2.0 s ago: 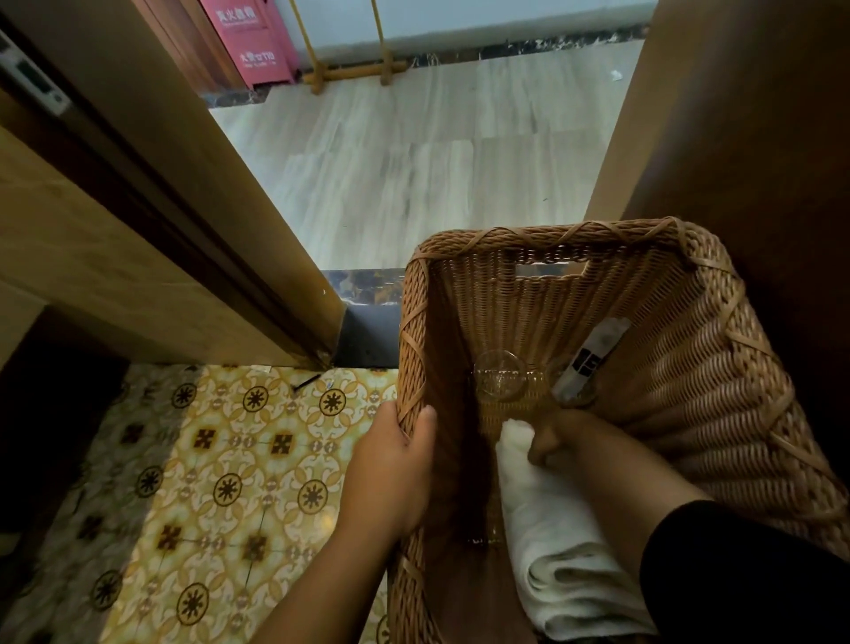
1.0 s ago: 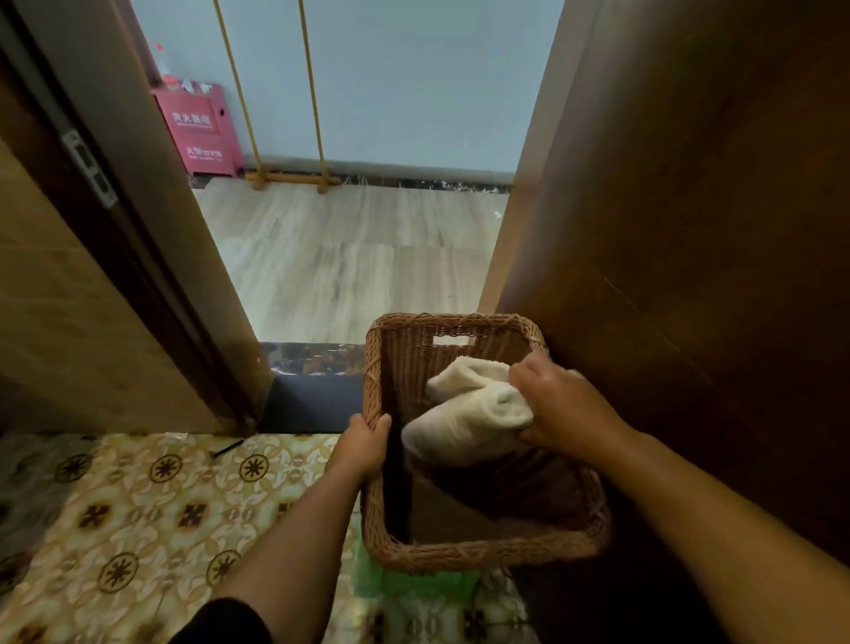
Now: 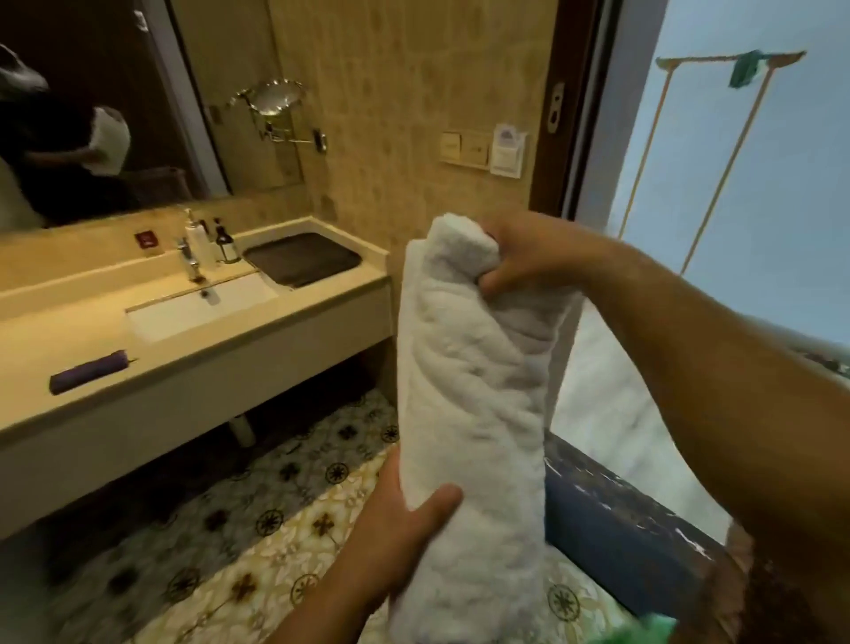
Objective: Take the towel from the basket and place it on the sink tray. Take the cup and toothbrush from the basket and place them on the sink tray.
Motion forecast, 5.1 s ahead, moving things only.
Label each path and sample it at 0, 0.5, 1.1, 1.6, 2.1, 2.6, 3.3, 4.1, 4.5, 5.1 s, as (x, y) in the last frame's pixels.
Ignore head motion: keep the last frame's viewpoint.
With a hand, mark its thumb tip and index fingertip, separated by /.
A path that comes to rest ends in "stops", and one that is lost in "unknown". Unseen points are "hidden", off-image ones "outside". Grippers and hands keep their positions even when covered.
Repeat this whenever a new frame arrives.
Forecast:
white folded towel: (475, 432) (336, 358) (340, 262) (325, 241) (324, 230) (330, 250) (331, 251) (331, 250) (324, 246) (324, 246)
left hand: (464, 485)/(431, 426) (322, 371)/(315, 368) (335, 272)/(330, 275) (319, 243)/(316, 247) (320, 232)/(317, 235) (321, 248)/(319, 250) (320, 250)/(311, 257) (333, 248)/(323, 249) (278, 224)/(274, 225) (282, 248)/(268, 236)
right hand: (474, 293)/(467, 259) (322, 280)/(315, 262) (315, 220)/(307, 209) (305, 206)/(298, 198) (298, 209)/(290, 202) (306, 235)/(299, 230) (305, 234)/(299, 229) (305, 243)/(307, 240) (295, 218)/(303, 213) (304, 243)/(311, 232)

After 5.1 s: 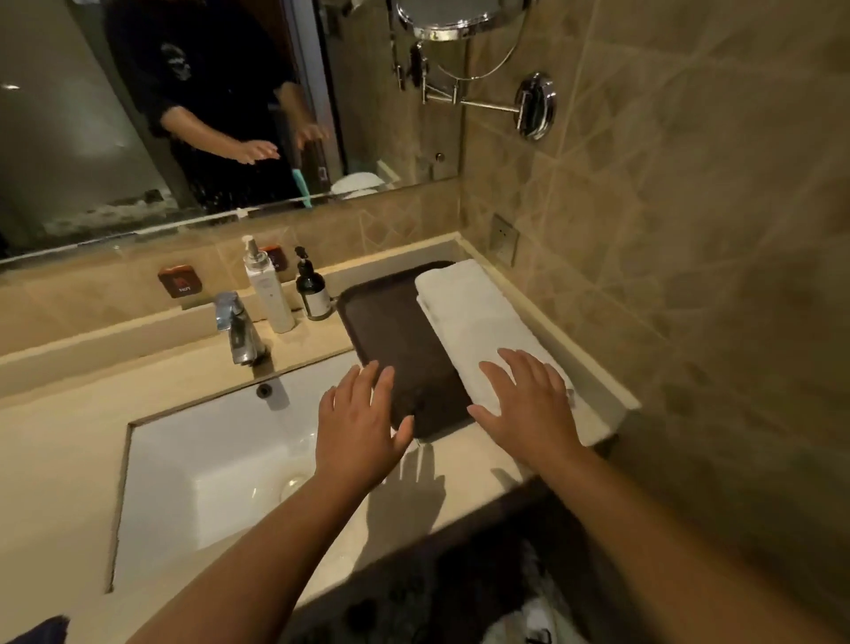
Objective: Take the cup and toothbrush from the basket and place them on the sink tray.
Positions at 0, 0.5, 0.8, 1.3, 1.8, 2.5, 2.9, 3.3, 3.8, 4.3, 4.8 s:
left hand: (417, 413)/(388, 365) (601, 619)/(583, 531) outside unknown
right hand: (469, 407)/(487, 365) outside/(750, 615) outside unknown

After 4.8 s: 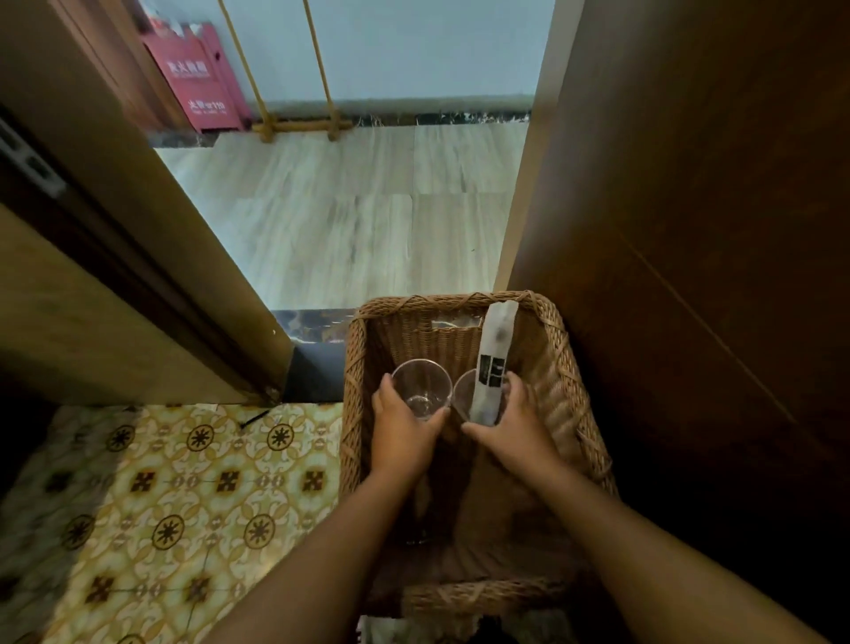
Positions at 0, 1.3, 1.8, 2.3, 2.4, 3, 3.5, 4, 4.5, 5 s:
clear plastic cup: (420, 390) outside outside outside outside outside outside outside outside outside
clear plastic cup: (478, 398) outside outside outside outside outside outside outside stops
toothbrush in white wrapper: (493, 365) outside outside outside outside outside outside outside outside outside
left hand: (446, 407)/(382, 370) outside outside outside outside outside outside outside outside outside
right hand: (459, 424)/(506, 366) outside outside outside outside outside outside outside outside outside

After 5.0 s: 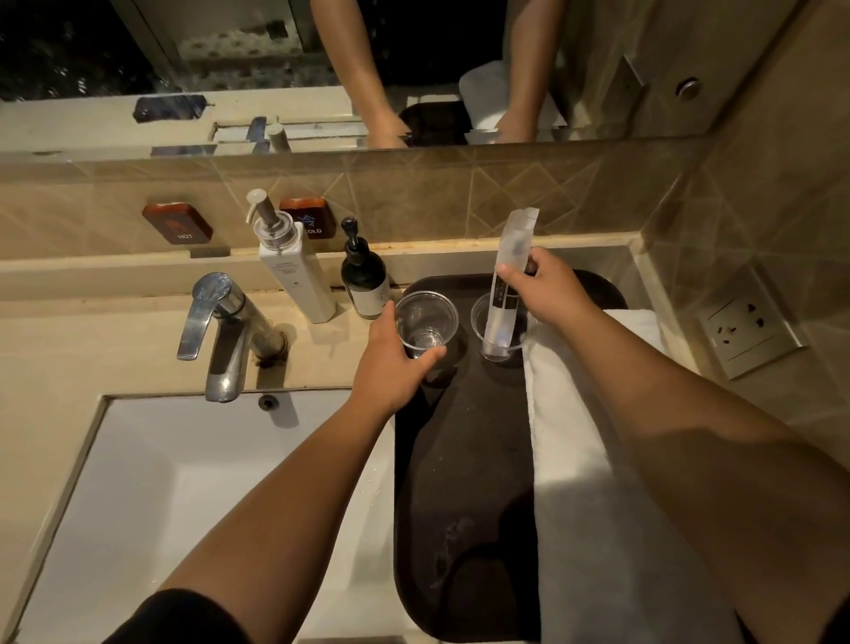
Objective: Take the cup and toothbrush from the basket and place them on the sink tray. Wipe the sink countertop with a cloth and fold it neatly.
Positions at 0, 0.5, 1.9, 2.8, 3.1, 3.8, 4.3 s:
toothbrush in white wrapper: (507, 285) (523, 251) (458, 481) (452, 490) (452, 490) (452, 490) hidden
left hand: (446, 347)/(395, 300) (424, 330)/(398, 300) (446, 527)/(442, 505) (290, 492)/(284, 460) (173, 604)/(112, 542) outside outside
right hand: (497, 260)/(506, 256) (521, 209)/(515, 223) (464, 433)/(472, 405) (376, 455)/(383, 414) (277, 555)/(278, 470) outside outside

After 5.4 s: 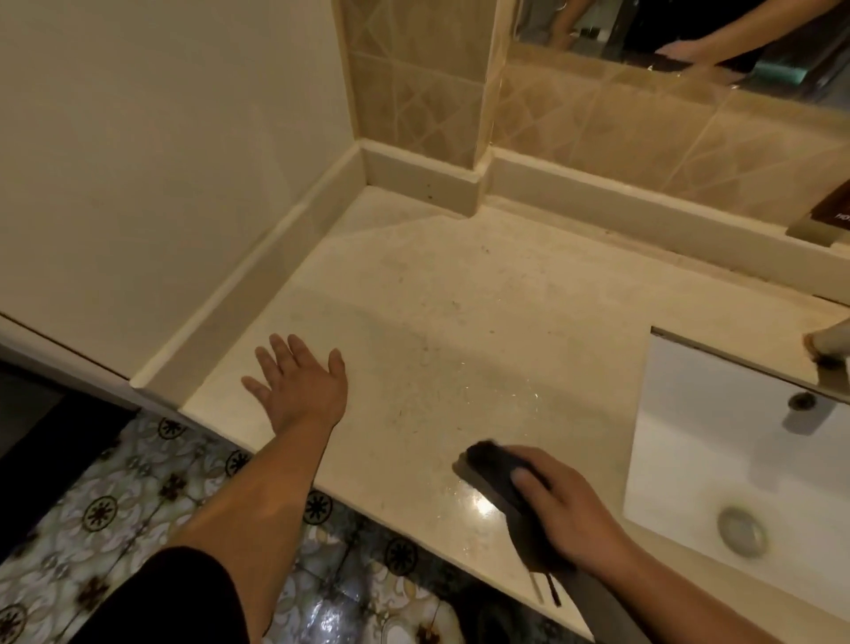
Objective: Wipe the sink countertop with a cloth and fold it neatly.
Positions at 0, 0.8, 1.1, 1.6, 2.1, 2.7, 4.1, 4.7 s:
dark blue cloth: (511, 491) (501, 239) (467, 338) (380, 579) (540, 405) (584, 255) (629, 385) (609, 302)
right hand: (513, 472)/(492, 455) (485, 246)/(482, 233) (457, 357)/(439, 334) (400, 585)/(376, 555) (554, 370)/(514, 372) (570, 261)/(564, 241) (641, 355)/(607, 351) (603, 312)/(598, 291)

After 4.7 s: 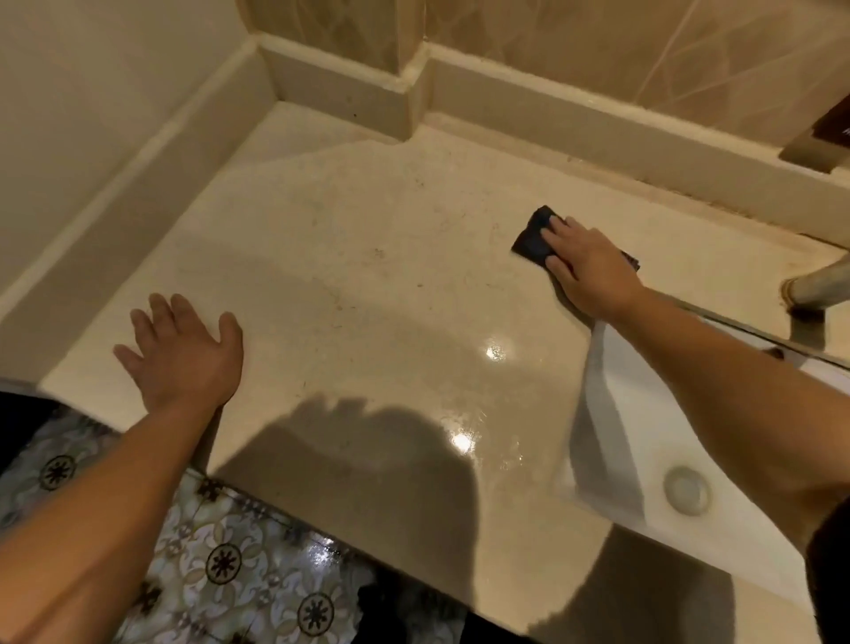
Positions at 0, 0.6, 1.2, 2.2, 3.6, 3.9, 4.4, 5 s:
dark blue cloth: (564, 246) (462, 572) (383, 593) (483, 493) (428, 436) (421, 440) (427, 457) (470, 299)
left hand: (226, 317)/(171, 301) (223, 319)/(171, 301) (225, 319)/(176, 300) (463, 491)/(480, 415) (341, 443)/(364, 428) (346, 449)/(362, 441) (390, 421)/(406, 390) (390, 257)/(404, 252)
right hand: (554, 258)/(552, 232) (451, 615)/(423, 558) (409, 520)/(352, 518) (500, 496)/(499, 469) (496, 475)/(489, 459) (445, 487)/(461, 466) (460, 474)/(465, 449) (558, 300)/(544, 273)

